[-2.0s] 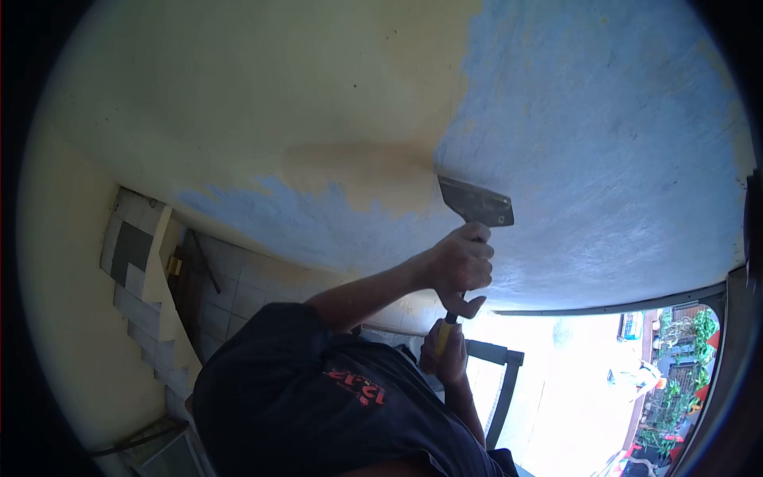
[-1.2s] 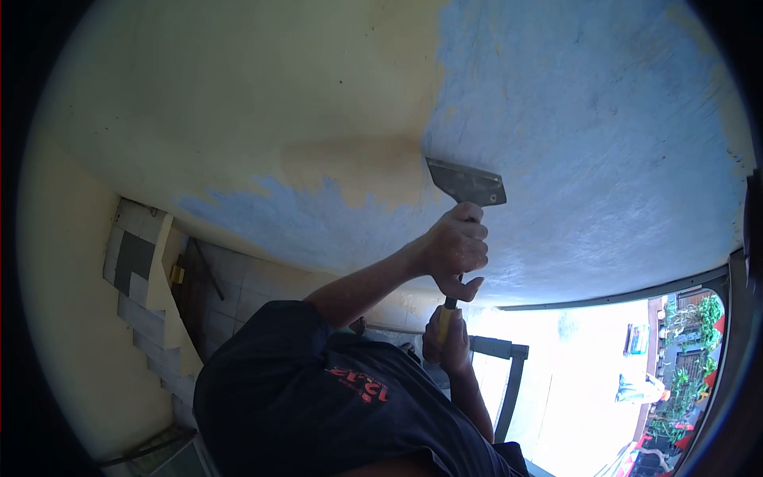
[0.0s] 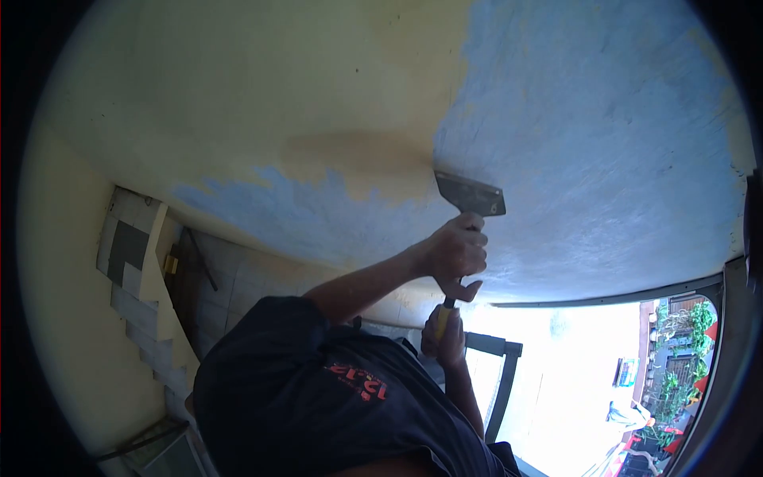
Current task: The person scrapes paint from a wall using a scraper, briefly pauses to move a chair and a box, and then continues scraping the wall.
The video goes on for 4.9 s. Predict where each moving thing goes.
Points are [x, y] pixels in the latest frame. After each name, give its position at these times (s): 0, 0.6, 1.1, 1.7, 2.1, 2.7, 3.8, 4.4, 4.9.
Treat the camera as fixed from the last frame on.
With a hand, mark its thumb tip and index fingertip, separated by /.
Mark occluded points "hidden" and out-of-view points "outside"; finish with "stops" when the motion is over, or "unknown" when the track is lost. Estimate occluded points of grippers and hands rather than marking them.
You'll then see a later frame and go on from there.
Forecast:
long-handled paint scraper with yellow and black grip: [463, 243] [454, 254] [463, 304] [460, 352] [450, 369] [445, 367] [406, 365] [397, 378] [403, 380]
left hand: [476, 281]/[462, 269] [474, 293]/[461, 289] [329, 325]/[335, 311] [342, 382]/[344, 371] [327, 393]/[327, 385] [324, 405]/[326, 391] [322, 404]/[323, 397] [320, 417]/[316, 415] [310, 391]/[309, 385]
right hand: [459, 308]/[433, 326] [445, 320]/[427, 332] [439, 353]/[433, 354] [446, 389]/[438, 389] [442, 387]/[439, 389] [435, 376]/[432, 377] [411, 383]/[418, 381] [408, 389]/[415, 385] [407, 392]/[417, 384]

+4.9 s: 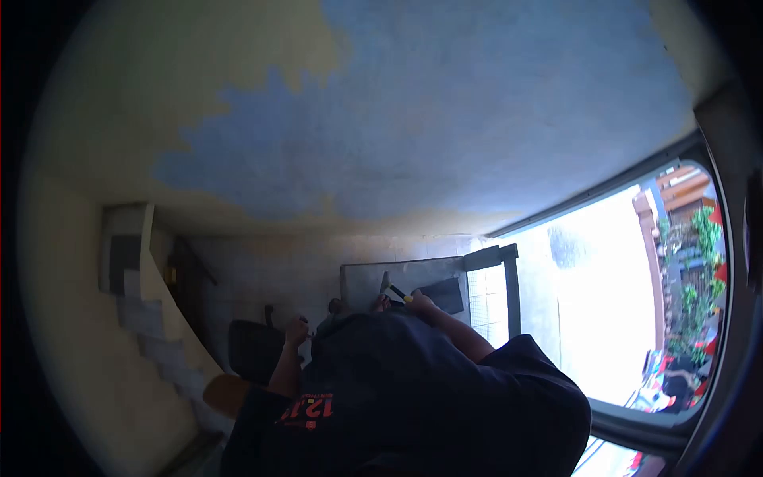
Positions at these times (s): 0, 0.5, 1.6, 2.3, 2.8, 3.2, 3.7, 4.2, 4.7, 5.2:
long-handled paint scraper with yellow and black grip: [397, 291] [412, 295] [495, 168] [521, 100] [506, 132] [395, 135] [354, 134] [341, 125] [343, 117] [340, 112]
left hand: [308, 328]/[306, 322] [329, 308]/[327, 305] [320, 309]/[316, 304] [296, 305]/[294, 297] [282, 310]/[282, 305] [302, 245]/[304, 245] [344, 108]/[363, 119] [338, 100]/[347, 114] [355, 128]/[360, 116] [363, 122]/[350, 120]
right hand: [405, 302]/[413, 295] [413, 305]/[419, 304] [478, 185]/[472, 177] [498, 114]/[488, 106] [478, 163]/[471, 155] [394, 190]/[396, 178] [364, 179]/[351, 181] [353, 169]/[348, 185] [354, 164]/[350, 179] [352, 155]/[349, 170]

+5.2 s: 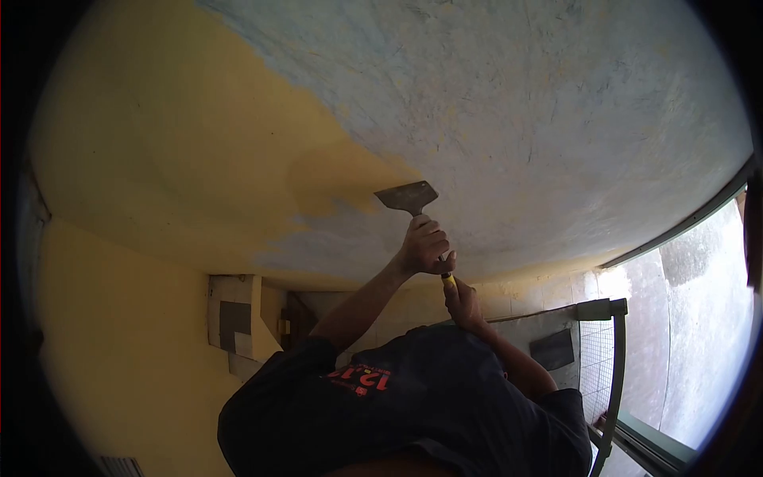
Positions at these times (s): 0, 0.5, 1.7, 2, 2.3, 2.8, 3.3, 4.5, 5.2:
long-handled paint scraper with yellow and black grip: [428, 236] [419, 226] [420, 234] [415, 230] [406, 225] [422, 234] [415, 234] [432, 235] [451, 232]
left hand: [453, 253]/[439, 251] [446, 242]/[429, 244] [443, 251]/[428, 252] [440, 248]/[425, 250] [433, 246]/[415, 247] [447, 251]/[431, 253] [441, 250]/[425, 252] [456, 254]/[441, 254] [472, 255]/[458, 250]
right hand: [448, 280]/[447, 291] [440, 272]/[440, 282] [438, 280]/[437, 295] [435, 277]/[434, 292] [428, 276]/[427, 285] [440, 280]/[438, 289] [435, 281]/[433, 289] [447, 283]/[444, 296] [464, 274]/[458, 297]

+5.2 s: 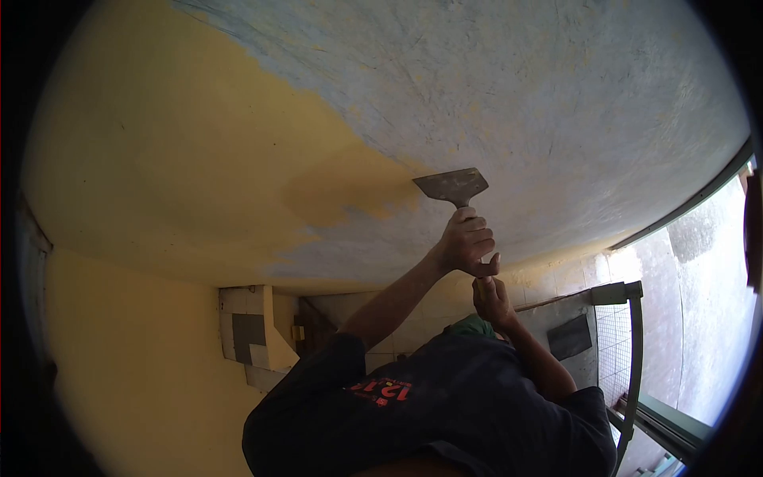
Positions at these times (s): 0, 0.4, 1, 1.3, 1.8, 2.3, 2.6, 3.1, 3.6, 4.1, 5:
long-handled paint scraper with yellow and black grip: [470, 231] [483, 231] [485, 229] [487, 230] [488, 229] [487, 228] [487, 228] [484, 225] [477, 219] [478, 248] [440, 240]
left hand: [495, 255]/[480, 251] [506, 256]/[490, 251] [508, 252]/[494, 248] [508, 253]/[494, 248] [509, 255]/[495, 249] [509, 253]/[495, 248] [508, 251]/[494, 247] [507, 253]/[492, 249] [502, 252]/[488, 246] [500, 279]/[483, 270] [465, 265]/[449, 259]
right hand: [486, 274]/[480, 298] [493, 278]/[489, 298] [498, 271]/[491, 294] [498, 270]/[491, 294] [499, 273]/[492, 295] [499, 271]/[492, 294] [499, 270]/[491, 293] [497, 274]/[492, 295] [493, 271]/[487, 297] [500, 298]/[488, 308] [467, 284]/[464, 297]

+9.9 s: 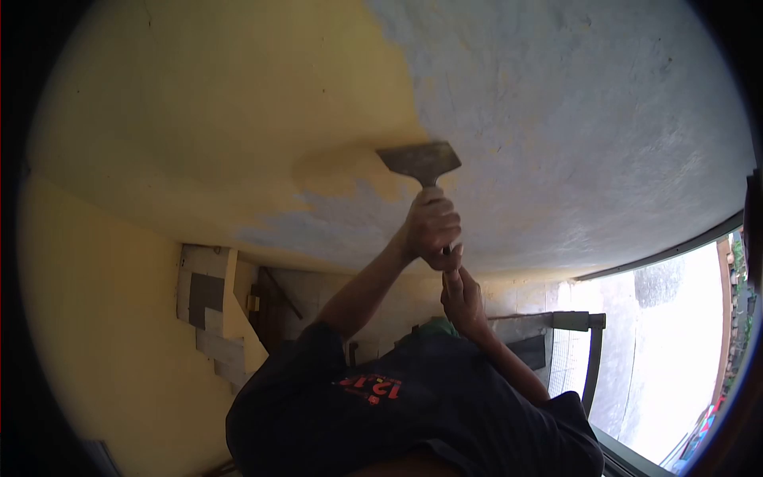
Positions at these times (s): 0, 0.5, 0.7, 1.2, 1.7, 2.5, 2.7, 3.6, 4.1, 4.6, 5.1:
long-handled paint scraper with yellow and black grip: [438, 215] [437, 218] [437, 218] [438, 217] [437, 216] [437, 218] [436, 216] hidden hidden [556, 225] [554, 250]

